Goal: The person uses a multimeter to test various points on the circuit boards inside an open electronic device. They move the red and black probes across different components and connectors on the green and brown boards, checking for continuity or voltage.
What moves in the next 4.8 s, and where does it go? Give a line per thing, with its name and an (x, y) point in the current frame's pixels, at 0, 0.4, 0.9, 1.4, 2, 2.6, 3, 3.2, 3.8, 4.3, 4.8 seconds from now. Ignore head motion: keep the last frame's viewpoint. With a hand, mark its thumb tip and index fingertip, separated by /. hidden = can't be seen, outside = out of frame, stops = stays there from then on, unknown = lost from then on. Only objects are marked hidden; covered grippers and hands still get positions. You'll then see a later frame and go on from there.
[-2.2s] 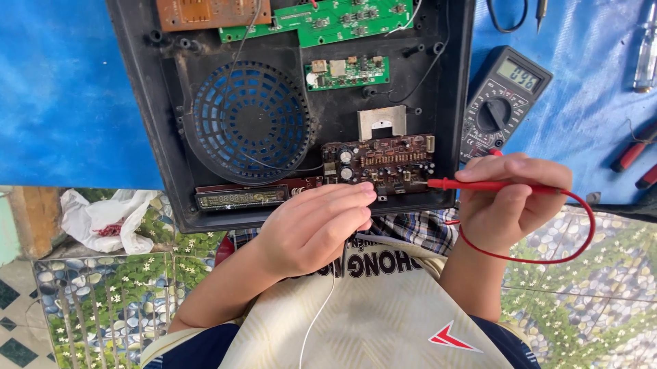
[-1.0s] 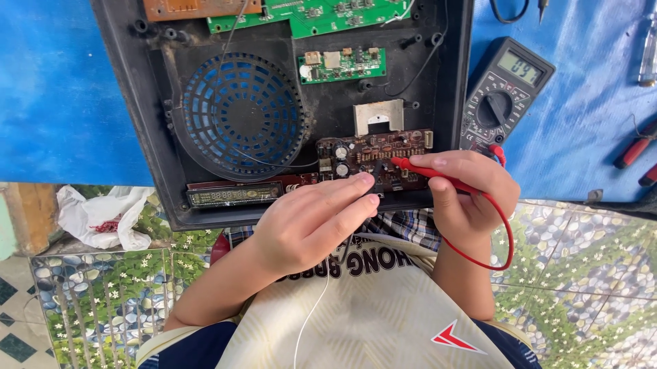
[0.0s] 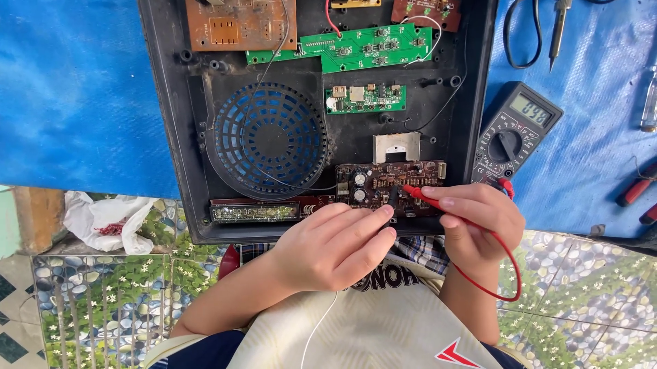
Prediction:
red multimeter probe: (438, 204) (436, 205) (434, 241) (387, 255) (378, 252) (383, 249) (381, 245) (380, 242) (380, 244) (382, 240) (423, 234)
black multimeter probe: (391, 208) (390, 209) (309, 235) (333, 231) (340, 233) (333, 229) (332, 227) (333, 228) (336, 221) (336, 221) (302, 172)
left hand: (381, 235)/(401, 228) (381, 236)/(400, 228) (311, 252)/(297, 246) (345, 259)/(327, 253) (347, 270)/(326, 265) (339, 245)/(321, 239) (339, 247)/(320, 242) (341, 249)/(321, 246) (351, 252)/(328, 252) (352, 254)/(330, 253) (332, 273)/(335, 257)
right hand: (442, 223)/(434, 205) (441, 229)/(434, 209) (453, 265)/(462, 265) (373, 281)/(382, 246) (364, 281)/(372, 264) (377, 277)/(381, 259) (378, 272)/(379, 254) (377, 269)/(379, 252) (375, 263)/(375, 253) (382, 257)/(378, 249) (454, 263)/(453, 238)

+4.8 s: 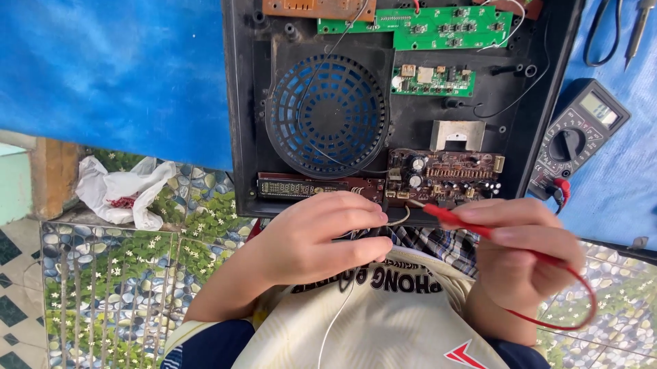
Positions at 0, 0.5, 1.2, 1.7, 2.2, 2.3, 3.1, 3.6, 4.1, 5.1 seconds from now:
red multimeter probe: (477, 228) (516, 18) (568, 11) (469, 74) (470, 53) (468, 56) (464, 49) (463, 48) (468, 44) outside
black multimeter probe: (365, 151) (337, 51) outside (372, 34) (380, 32) (377, 36) (372, 22) (370, 24) outside outside
left hand: (377, 259)/(384, 243) (371, 75)/(362, 52) (395, 24)/outside (379, 49)/(383, 18) (377, 51)/(387, 20) (377, 51)/(384, 22) (370, 34)/(379, 9) (372, 38)/(377, 13) outside outside
right hand: (514, 259)/(507, 235) (553, 35)/outside (568, 32)/outside (468, 86)/(477, 66) (466, 62)/(482, 45) (466, 60)/(485, 44) (463, 56)/(484, 37) (461, 59)/(478, 40) (487, 70)/(488, 52) outside

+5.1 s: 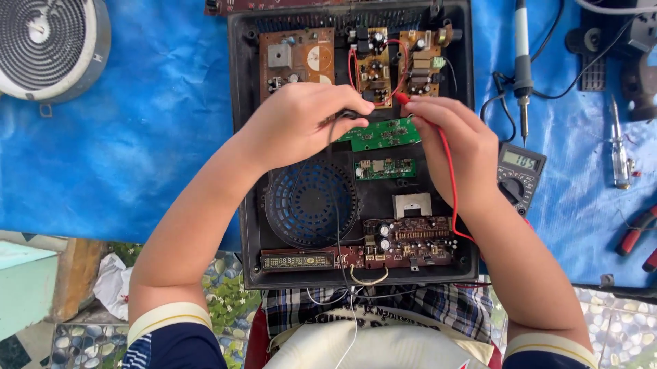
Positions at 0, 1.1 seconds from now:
black multimeter probe: (356, 113) (387, 93)
left hand: (362, 115)/(364, 114) (383, 91)/(383, 102)
right hand: (414, 113)/(407, 107) (417, 101)/(407, 90)

